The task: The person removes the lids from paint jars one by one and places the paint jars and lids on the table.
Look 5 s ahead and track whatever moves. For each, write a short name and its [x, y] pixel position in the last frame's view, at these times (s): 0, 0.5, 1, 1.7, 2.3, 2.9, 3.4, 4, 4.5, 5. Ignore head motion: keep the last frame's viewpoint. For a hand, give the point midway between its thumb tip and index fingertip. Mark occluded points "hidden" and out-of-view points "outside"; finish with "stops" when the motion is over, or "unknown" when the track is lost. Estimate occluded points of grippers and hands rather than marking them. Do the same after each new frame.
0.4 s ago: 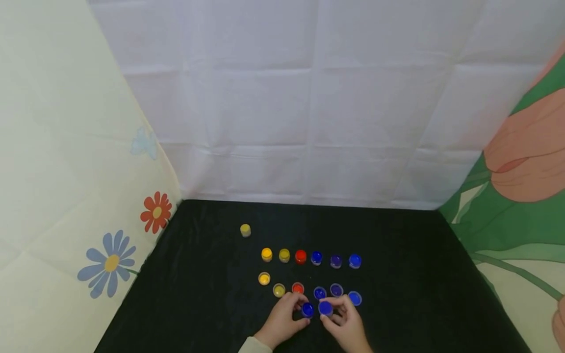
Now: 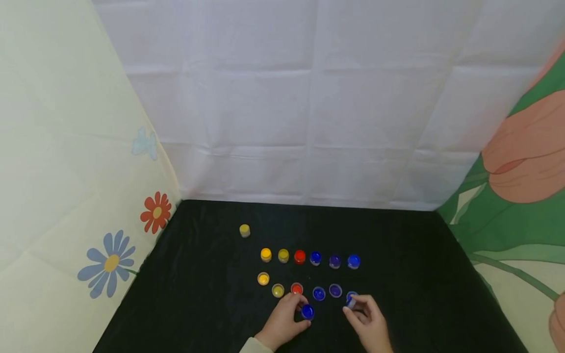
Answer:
blue paint jar: [307, 312] [314, 311] [338, 284] [368, 272] [370, 268] stops
blue paint jar lid: [351, 303] [363, 303] [373, 304] stops
left hand: [321, 317] [329, 315] [352, 288] [381, 273] [380, 268] [380, 263] [372, 260] [296, 250] [257, 238] [254, 232]
right hand: [358, 304] [372, 302] [383, 304] [382, 307] [380, 309] [379, 310] [380, 307] [386, 304] [348, 258] [296, 227]

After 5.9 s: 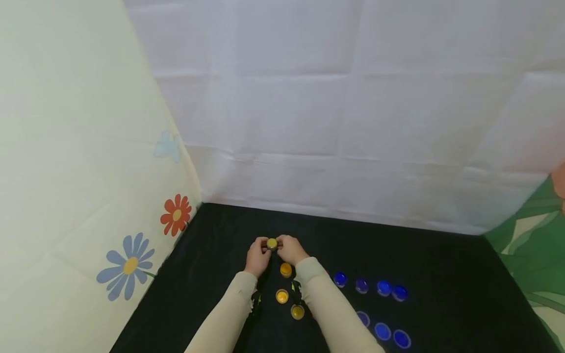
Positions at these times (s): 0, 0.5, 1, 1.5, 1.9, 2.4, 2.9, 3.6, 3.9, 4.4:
ochre yellow paint jar: [272, 246] [277, 245] [280, 251] [299, 284] [314, 319] [321, 335] stops
ochre yellow paint jar lid: [272, 242] [277, 241] [280, 246] [299, 279] [314, 314] [322, 331] stops
left hand: [281, 247] [286, 244] [289, 249] [308, 281] [324, 317] [332, 335] stops
right hand: [288, 247] [293, 244] [296, 248] [315, 283] [330, 319] [337, 336] stops

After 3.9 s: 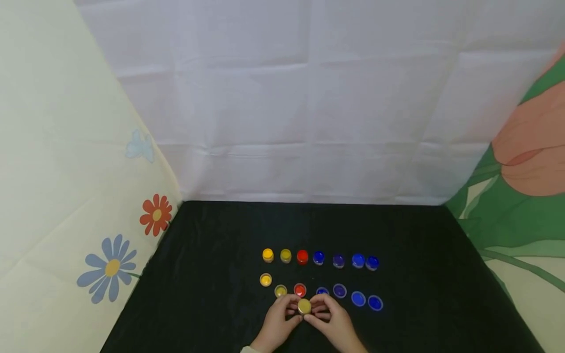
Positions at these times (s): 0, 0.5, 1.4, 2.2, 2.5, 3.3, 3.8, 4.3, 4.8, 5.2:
ochre yellow paint jar lid: [304, 306] [304, 305] [304, 306] [304, 306] [304, 305] [304, 305] [305, 305] [309, 302] [317, 306] [316, 302]
right hand: [318, 309] [318, 307] [317, 307] [317, 308] [317, 307] [316, 306] [317, 306] [322, 304] [329, 307] [325, 301]

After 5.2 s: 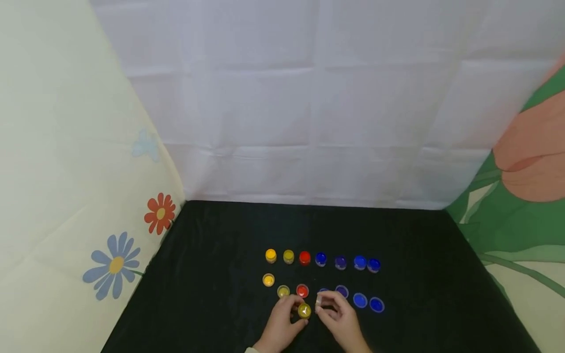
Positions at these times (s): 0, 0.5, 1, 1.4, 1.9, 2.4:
ochre yellow paint jar: [304, 311] [272, 296] [259, 284] [256, 262] [256, 248] [258, 249]
ochre yellow paint jar lid: [319, 303] [296, 271] [281, 261] [268, 275] [256, 286] [255, 287]
left hand: [318, 314] [287, 299] [272, 285] [269, 264] [269, 250] [271, 249]
right hand: [327, 301] [308, 272] [289, 263] [276, 277] [265, 288] [264, 289]

